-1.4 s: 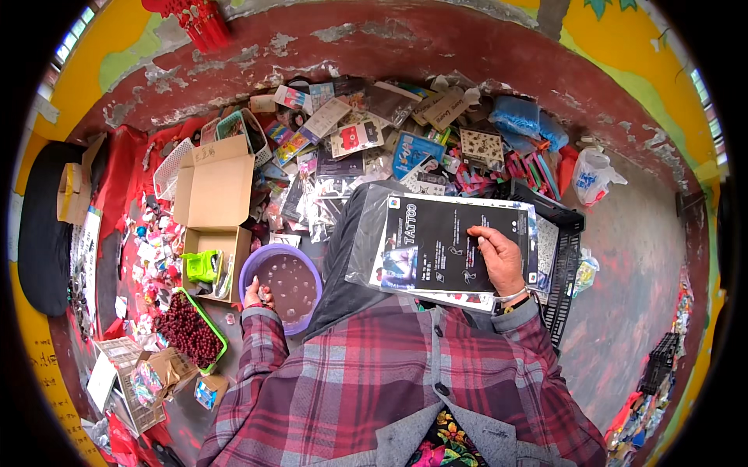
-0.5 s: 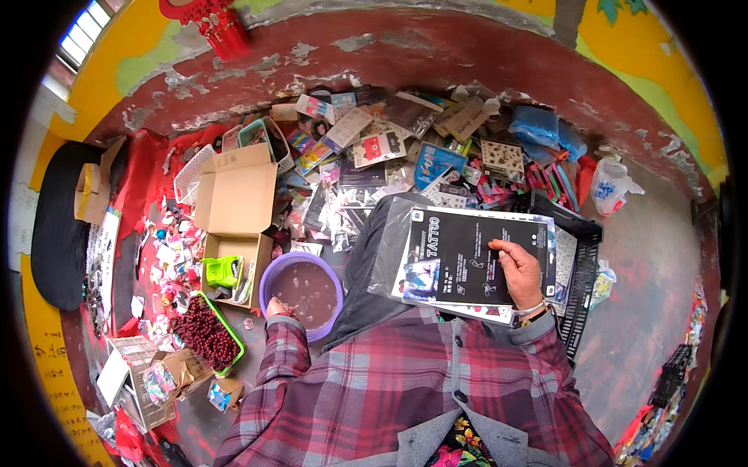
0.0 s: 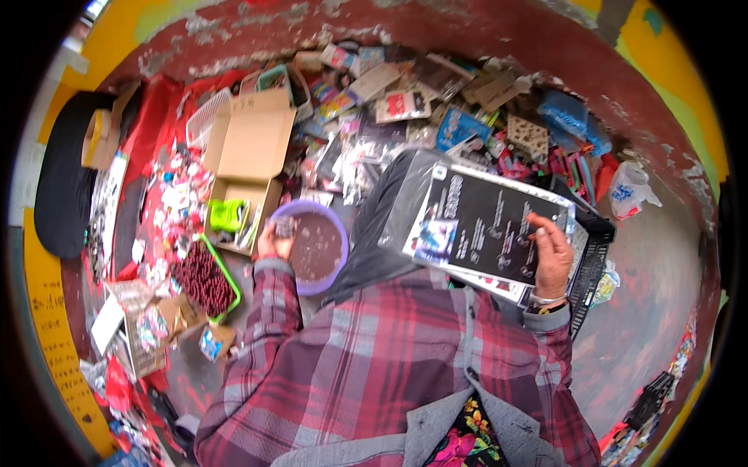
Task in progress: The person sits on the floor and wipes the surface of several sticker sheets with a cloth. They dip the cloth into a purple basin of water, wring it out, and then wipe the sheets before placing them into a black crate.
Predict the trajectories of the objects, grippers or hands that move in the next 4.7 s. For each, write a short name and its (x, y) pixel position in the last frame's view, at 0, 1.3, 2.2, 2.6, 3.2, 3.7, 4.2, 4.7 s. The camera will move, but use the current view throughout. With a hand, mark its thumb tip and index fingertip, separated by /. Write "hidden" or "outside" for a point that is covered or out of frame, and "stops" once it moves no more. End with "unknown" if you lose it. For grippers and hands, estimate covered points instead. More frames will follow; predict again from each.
grey-mauve cloth: (284, 228) (548, 218) (543, 215) (491, 204) (459, 203) (504, 201) (517, 208) (502, 207)
butterfly tattoo sheet with black back: (485, 226) (511, 246) (511, 246) (482, 247) (509, 237) (516, 244) (527, 248) (530, 245)
left hand: (268, 220)/(274, 215) (480, 174)/(497, 186) (484, 143)/(501, 142) (411, 195)/(418, 186) (412, 204)/(424, 197) (427, 215)/(430, 205) (454, 209)/(460, 202) (451, 215)/(469, 199)
right hand: (540, 229)/(533, 217) (607, 229)/(604, 225) (618, 195)/(623, 194) (489, 228)/(494, 199) (440, 248)/(444, 211) (498, 233)/(501, 208) (522, 227)/(522, 207) (461, 242)/(469, 210)

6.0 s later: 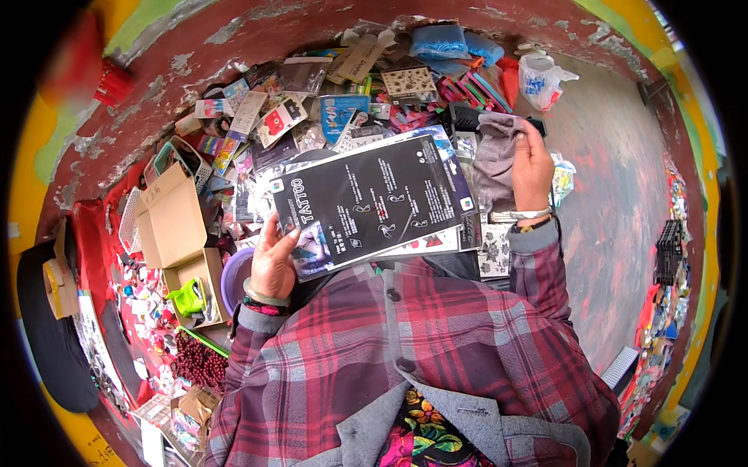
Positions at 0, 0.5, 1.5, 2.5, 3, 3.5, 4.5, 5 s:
grey-mauve cloth: (496, 154) (321, 204) (378, 130) (424, 133) (428, 139) (482, 148) (440, 140) (417, 151)
butterfly tattoo sheet with black back: (368, 202) (374, 188) (365, 207) (355, 210) (304, 175) (379, 181) (359, 194) (345, 195)
left hand: (294, 234)/(289, 206) (288, 210)/(297, 197) (281, 203)/(297, 191) (287, 216)/(292, 191) (211, 231)/(217, 207) (306, 221)/(330, 219) (247, 203)/(303, 176) (278, 207)/(298, 193)
right hand: (516, 136)/(515, 121) (328, 242)/(300, 230) (399, 173)/(372, 147) (435, 174)/(426, 145) (446, 182)/(438, 152) (499, 161)/(489, 140) (460, 187)/(439, 171) (439, 174)/(422, 159)

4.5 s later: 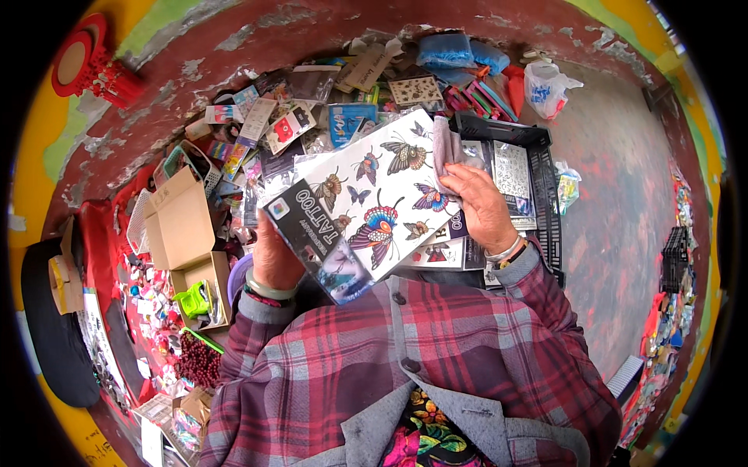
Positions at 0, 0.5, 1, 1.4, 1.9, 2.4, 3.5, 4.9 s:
grey-mauve cloth: (445, 149) (423, 159) (307, 222) (327, 180) (400, 149) (480, 142) (415, 130) (468, 177)
left hand: (257, 207)/(312, 183) (287, 212)/(306, 199) (262, 210)/(303, 193) (264, 208)/(298, 189) (308, 220)/(306, 201) (306, 220)/(308, 204) (308, 222)/(309, 202) (299, 220)/(306, 201)
right hand: (464, 196)/(444, 180) (445, 182)/(428, 168) (326, 268)/(300, 251) (325, 226)/(310, 198) (391, 188)/(390, 159) (480, 137)/(476, 127) (424, 140)/(420, 138) (479, 190)/(469, 178)

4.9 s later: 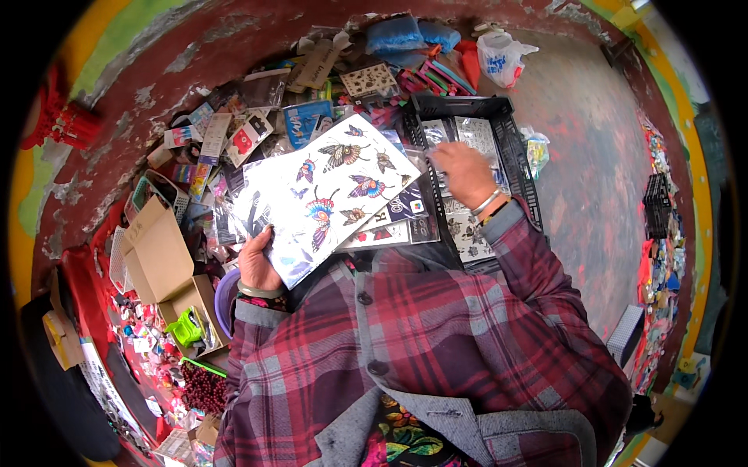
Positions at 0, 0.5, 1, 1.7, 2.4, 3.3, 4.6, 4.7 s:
grey-mauve cloth: (431, 156) (403, 194) (394, 218) stops
butterfly tattoo sheet with black back: (333, 196) (320, 193) (321, 184) (323, 72) (522, 157) (484, 159) (477, 160) (476, 161)
left hand: (267, 230)/(272, 209) (260, 230)/(274, 206) (253, 225)/(272, 205) (239, 223)/(267, 197) (243, 228)/(264, 204) unknown
right hand: (443, 167)/(432, 158) (402, 238)/(390, 235) (304, 273)/(297, 259) (425, 41)/(418, 22) (532, 174)/(530, 172) (476, 186)/(471, 193) (470, 193)/(473, 201) (470, 196)/(472, 203)

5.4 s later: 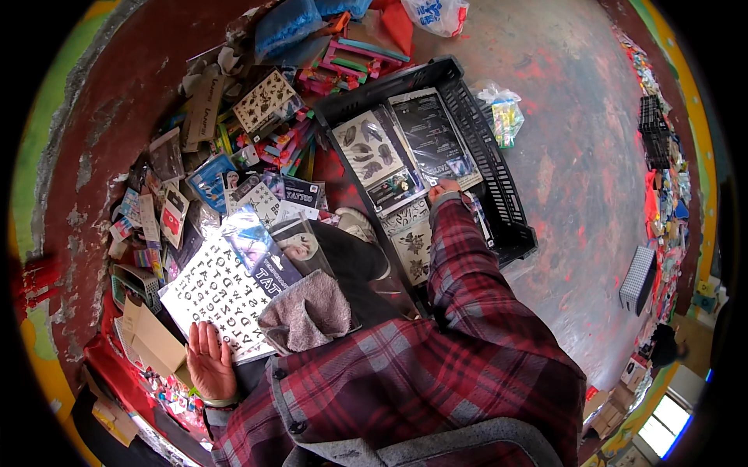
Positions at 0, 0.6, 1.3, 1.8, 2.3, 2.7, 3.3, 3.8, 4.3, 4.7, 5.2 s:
grey-mauve cloth: (305, 313) (305, 313) (305, 313) (305, 313) (305, 313) (305, 313) (330, 275) (266, 278) (266, 290) (267, 276) (227, 338)
butterfly tattoo sheet with black back: (435, 140) (436, 140) (437, 138) (440, 137) (399, 180) stops
alphabet tattoo sheet: (228, 290) (228, 290) (228, 290) (228, 290) (228, 290) (237, 291) (248, 304) (242, 309) (238, 321) (234, 319) (233, 311)
right hand: (435, 181)/(433, 181) (437, 186)/(445, 191) (432, 181)/(437, 183) (434, 154)/(436, 146) (305, 351)/(270, 307) (308, 324)/(288, 296) (309, 262)/(292, 261) (260, 272)/(245, 262) (259, 285)/(243, 274) (255, 274)/(247, 263) (248, 370)/(219, 365)

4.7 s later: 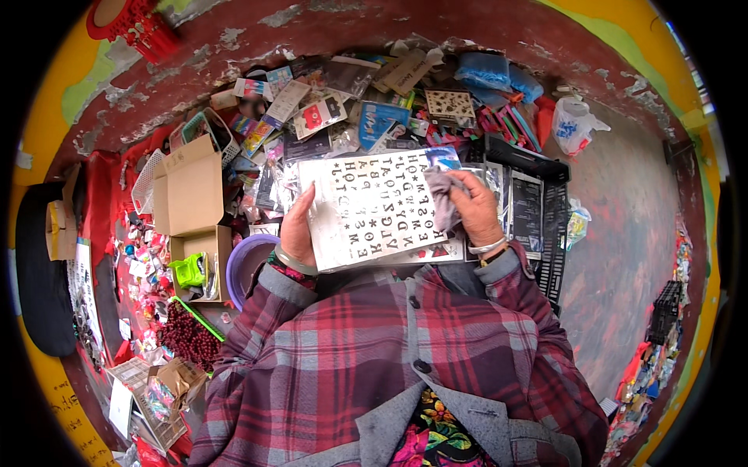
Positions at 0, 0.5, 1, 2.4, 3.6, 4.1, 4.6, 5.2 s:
grey-mauve cloth: (443, 197) (349, 218) (340, 186) (344, 211) (393, 177) (417, 206) (502, 188) (377, 178)
left hand: (317, 188)/(341, 177) (287, 188)/(337, 176) (297, 193)/(334, 175) (290, 193)/(334, 180) (318, 200)/(351, 192) stops
right hand: (448, 187)/(444, 177) (347, 257)/(321, 234) (331, 225)/(311, 198) (342, 240)/(319, 213) (402, 205)/(383, 183) (425, 236)/(407, 211) (511, 194)/(508, 169) (380, 208)/(362, 182)

